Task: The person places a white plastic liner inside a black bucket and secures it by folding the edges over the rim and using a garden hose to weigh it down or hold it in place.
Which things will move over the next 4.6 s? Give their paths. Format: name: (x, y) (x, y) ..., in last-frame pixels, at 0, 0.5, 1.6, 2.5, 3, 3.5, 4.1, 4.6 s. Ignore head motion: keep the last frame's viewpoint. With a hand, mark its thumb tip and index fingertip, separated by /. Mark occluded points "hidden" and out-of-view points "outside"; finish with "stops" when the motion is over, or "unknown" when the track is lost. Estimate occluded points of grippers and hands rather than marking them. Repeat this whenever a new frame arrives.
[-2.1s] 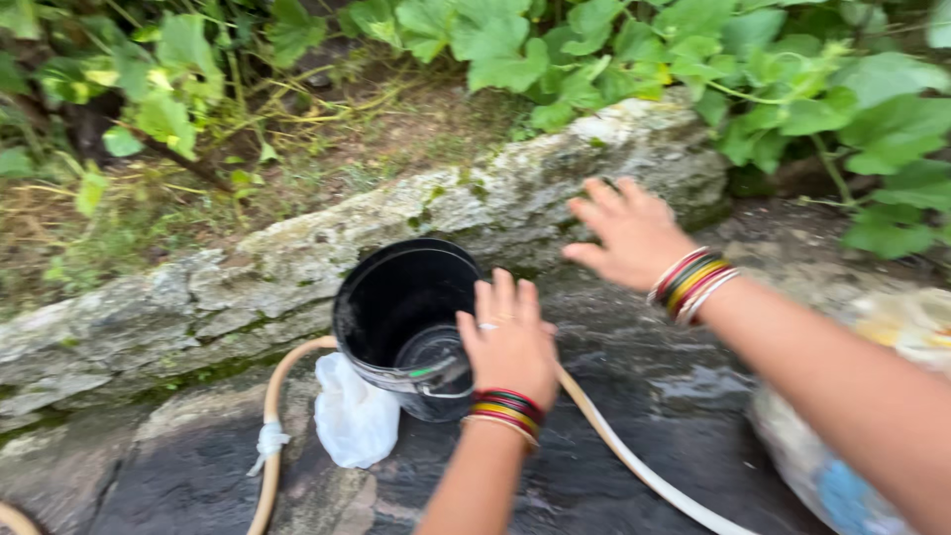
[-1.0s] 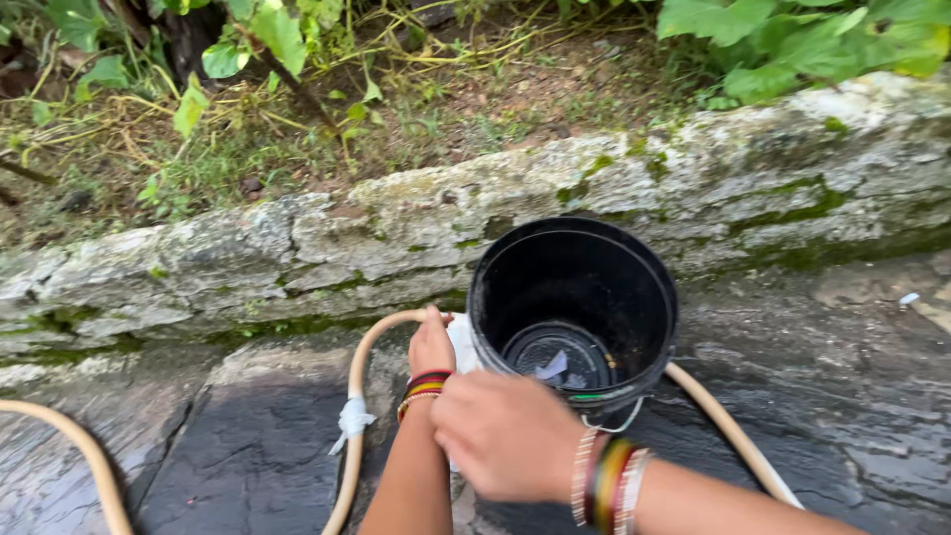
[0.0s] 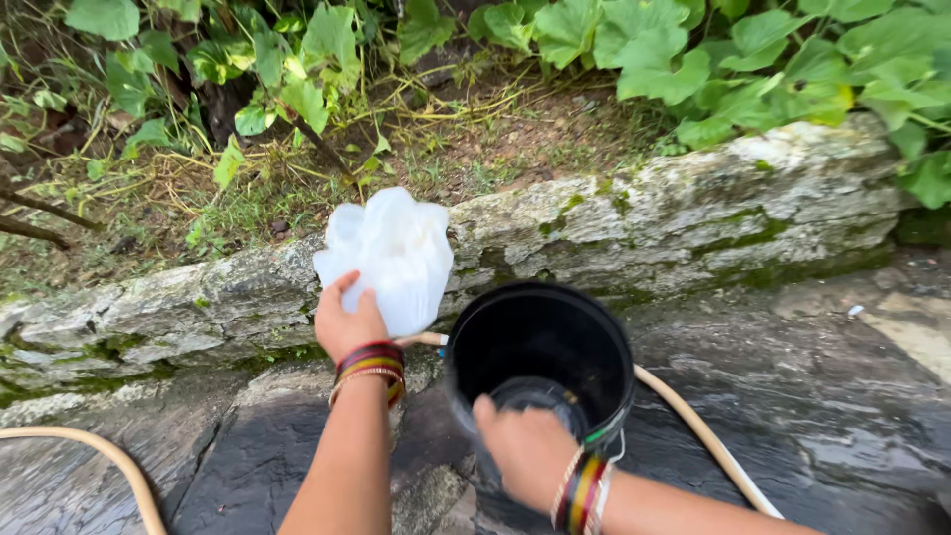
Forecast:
white plastic bag: (389, 260) (517, 245) (572, 292) (542, 298) (593, 262) (619, 250) (570, 246) (580, 309)
black bucket: (539, 374) outside stops
left hand: (366, 295)/(353, 278) (480, 252)/(464, 209) (485, 259)/(491, 266) (442, 251)/(465, 253) (518, 212)/(521, 235) (552, 290)/(565, 272) (383, 254)/(419, 239) (452, 254)/(476, 239)
right hand: (512, 451)/(494, 416) (558, 316)/(559, 331) (650, 263)/(658, 264) (631, 299)/(660, 206) (580, 322)/(594, 296) (685, 255)/(654, 204) (702, 268)/(662, 275) (636, 330)/(621, 340)

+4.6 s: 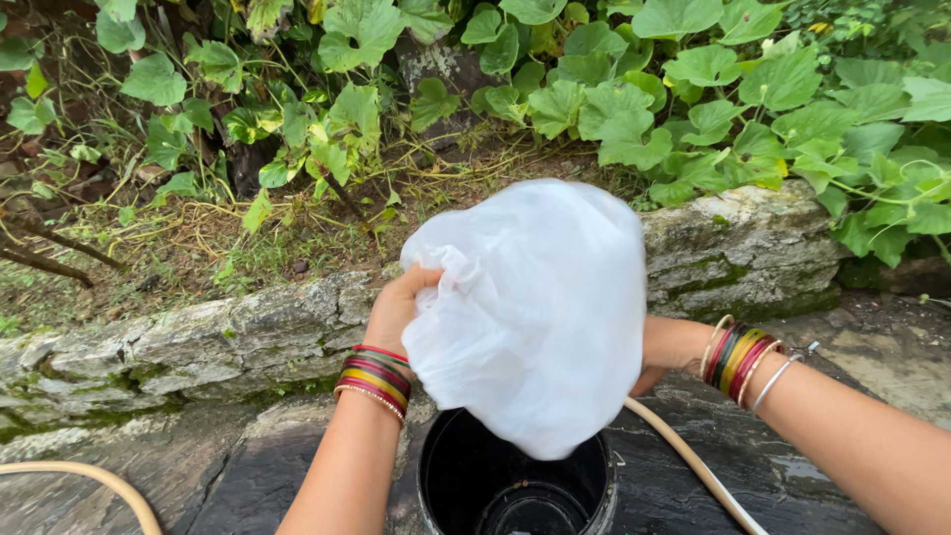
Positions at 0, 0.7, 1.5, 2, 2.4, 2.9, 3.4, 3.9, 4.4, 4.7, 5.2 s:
white plastic bag: (535, 312) (546, 353) (538, 371) (535, 367) (510, 363) (513, 385) (523, 399) (530, 411) (537, 415) (532, 398) (541, 221)
left hand: (436, 273)/(455, 262) (438, 226)/(490, 240) (433, 288)/(458, 297) (440, 324)/(455, 330) (412, 342)/(428, 351) (403, 332)/(374, 356) (498, 291)/(466, 303) (511, 316)/(497, 312) (524, 336)/(507, 323) (491, 319)/(486, 297) (418, 234)/(414, 232)
right hand: (582, 333)/(573, 345) (595, 316)/(577, 330) (615, 283)/(587, 295) (594, 299)/(570, 315) (586, 285)/(586, 301) (570, 349)/(572, 345) (554, 341)/(570, 351) (551, 348)/(551, 347) (554, 368)/(560, 361) (565, 332)/(572, 333) (641, 207)/(650, 208)

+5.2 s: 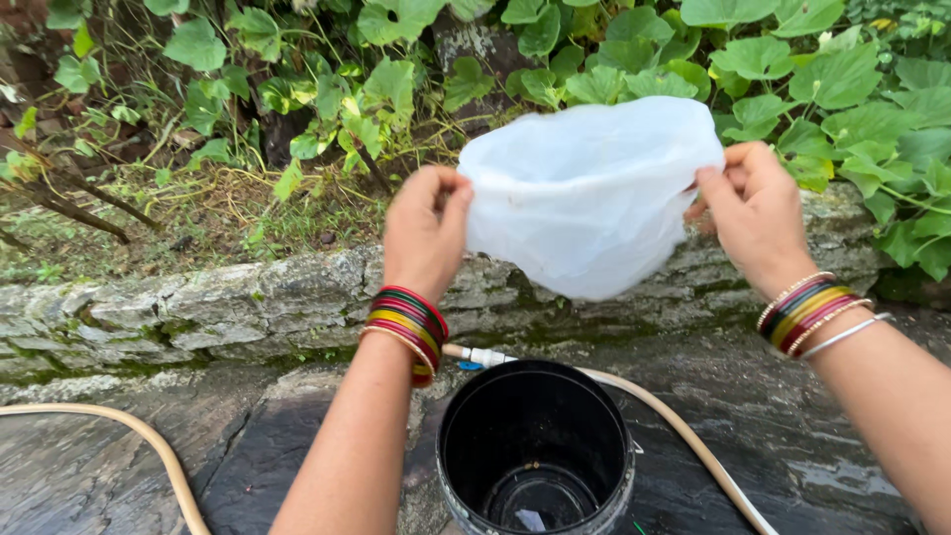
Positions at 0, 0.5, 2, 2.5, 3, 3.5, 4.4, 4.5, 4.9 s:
white plastic bag: (587, 193) (653, 272) (690, 212) (789, 82) (828, 70) (749, 216) (678, 196) (686, 193) (685, 211)
left hand: (464, 197)/(460, 196) (520, 240)/(515, 248) (594, 277)/(596, 260) (614, 195)/(624, 176) (641, 114)/(663, 59) (610, 173)/(622, 141) (552, 238)/(540, 274) (589, 241)/(586, 270) (590, 226)/(626, 236)
right hand: (692, 187)/(700, 189) (694, 185)/(696, 185) (807, 288)/(806, 294) (882, 133)/(892, 138) outside (882, 149)/(895, 148) (808, 193)/(781, 190) (794, 188)/(774, 186) (780, 179)/(772, 187)

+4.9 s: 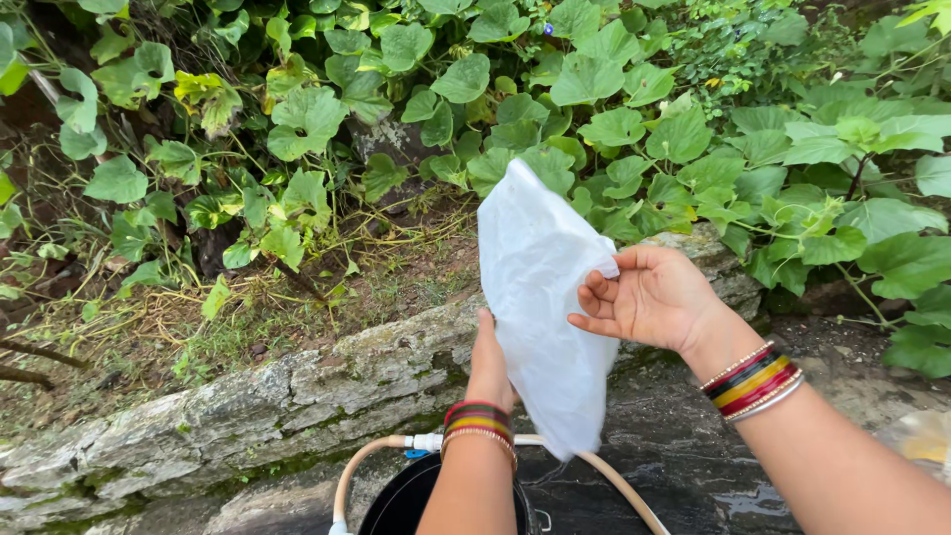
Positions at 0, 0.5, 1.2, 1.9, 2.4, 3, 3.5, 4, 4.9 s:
white plastic bag: (545, 297) (552, 311) (603, 392) (451, 343) (375, 368) (446, 391) (420, 416) (439, 423) (501, 527)
left hand: (485, 312)/(524, 312) (496, 319)/(468, 329) (543, 286)/(516, 297) (391, 385)/(368, 389) (333, 399)/(372, 419) (346, 371)/(378, 365) (329, 326)/(369, 320) (316, 321)/(363, 324) (439, 449)/(466, 465)
right hand: (617, 257)/(608, 267) (627, 256)/(610, 261) (580, 320)/(572, 328) (445, 295)/(451, 290) (382, 258)/(387, 262) (480, 285)/(460, 295) (443, 300)/(435, 327) (458, 344)/(450, 365) (499, 515)/(493, 524)

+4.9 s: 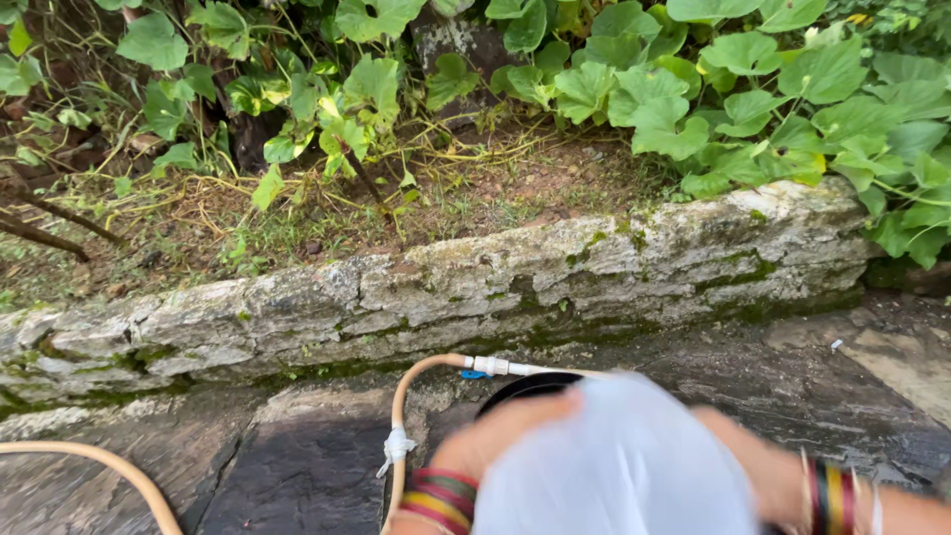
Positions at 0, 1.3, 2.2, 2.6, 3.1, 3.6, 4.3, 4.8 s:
white plastic bag: (617, 464) (570, 424) (561, 417) (559, 391) (554, 396) (550, 386) (567, 376) (561, 365)
left hand: (548, 376)/(572, 396) (488, 366)/(483, 367) (472, 385)/(483, 396) (459, 383)/(475, 387) (460, 389)/(478, 390) (445, 397)/(467, 400) (494, 412)/(508, 384) (516, 394)/(544, 385)
right hand: (617, 451)/(602, 459) (604, 341)/(597, 347) (613, 369)/(600, 372) (640, 342)/(626, 367) (640, 480)/(633, 412) (622, 452)/(612, 433) (629, 392)/(611, 381) (622, 432)/(644, 371)

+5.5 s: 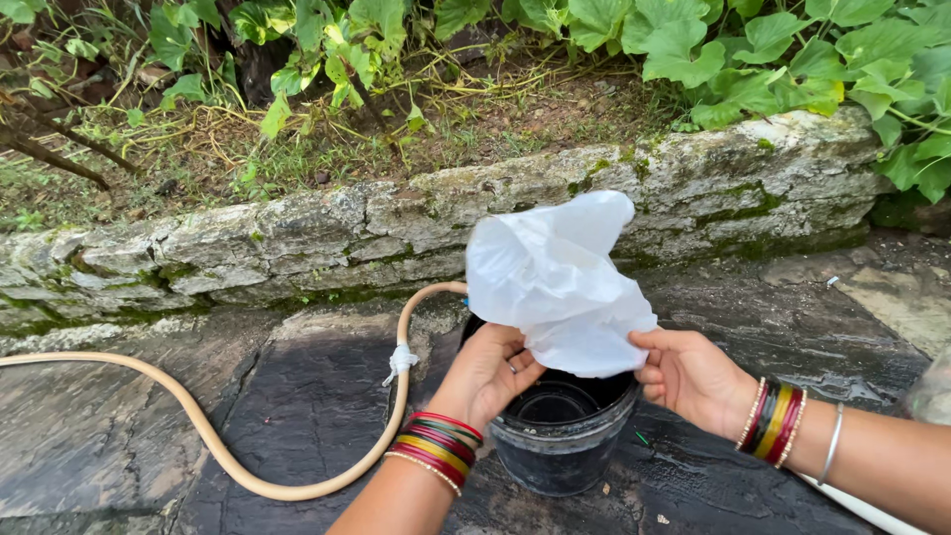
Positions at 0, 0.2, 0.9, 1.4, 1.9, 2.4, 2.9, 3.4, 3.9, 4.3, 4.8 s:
white plastic bag: (557, 290) (557, 296) (545, 320) (540, 308) (539, 299) (548, 310) (551, 298) (582, 257) (578, 258) (619, 212) (578, 154)
left hand: (520, 323)/(530, 316) (489, 325)/(506, 328) (470, 379)/(464, 376) (463, 363)/(477, 369) (463, 350)/(468, 357) (474, 350)/(478, 355) (462, 302)/(483, 332) (527, 272)/(500, 265) (547, 311)/(525, 301) (555, 235)/(562, 273) (492, 184)/(512, 172)
right hand: (637, 330)/(630, 342) (643, 357)/(629, 354) (645, 398)/(634, 414) (559, 432)/(560, 402) (546, 403)/(538, 384) (558, 437)/(535, 420) (578, 390)/(573, 364) (578, 366)/(566, 304) (599, 330)/(594, 316) (615, 237)/(609, 214) (584, 305)/(572, 302)

